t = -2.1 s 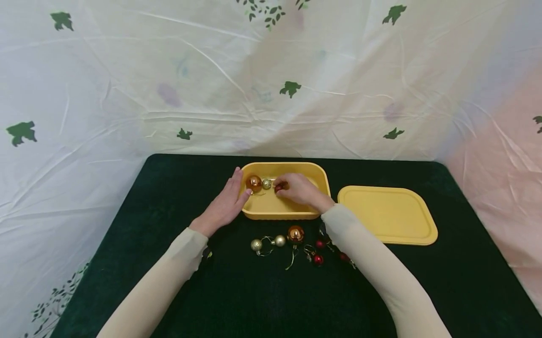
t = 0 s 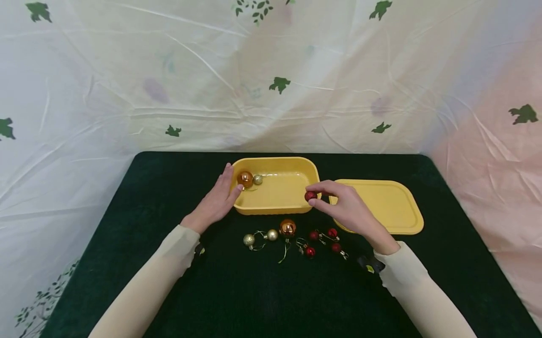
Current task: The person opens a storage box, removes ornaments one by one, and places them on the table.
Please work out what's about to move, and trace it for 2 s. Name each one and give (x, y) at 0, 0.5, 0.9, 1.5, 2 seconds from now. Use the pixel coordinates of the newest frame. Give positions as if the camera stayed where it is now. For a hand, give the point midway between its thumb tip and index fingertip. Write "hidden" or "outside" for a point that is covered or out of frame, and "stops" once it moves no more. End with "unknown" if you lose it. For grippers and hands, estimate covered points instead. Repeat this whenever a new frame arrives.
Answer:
small red ball ornament: (311, 196) (328, 210) (337, 222) (345, 234) (349, 239)
right hand: (309, 196) (326, 209) (335, 220) (343, 232) (346, 238)

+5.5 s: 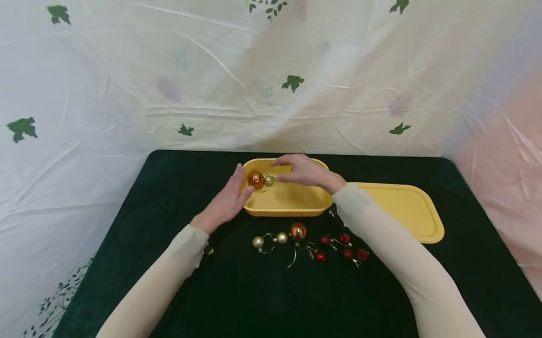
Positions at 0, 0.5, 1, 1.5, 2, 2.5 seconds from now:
small pale gold ball ornament: (269, 180) (269, 180) (273, 187) (275, 186) (284, 180) (303, 184)
right hand: (275, 172) (269, 181) (272, 187) (273, 186) (280, 181) (301, 184)

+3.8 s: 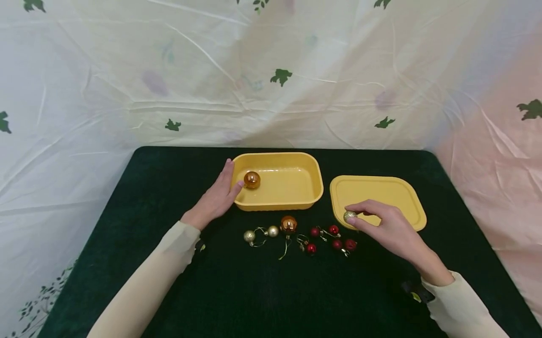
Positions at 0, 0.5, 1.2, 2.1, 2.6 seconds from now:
small pale gold ball ornament: (350, 217) (365, 226) (366, 237) (364, 239) (363, 240)
right hand: (348, 214) (363, 223) (364, 233) (361, 236) (365, 227)

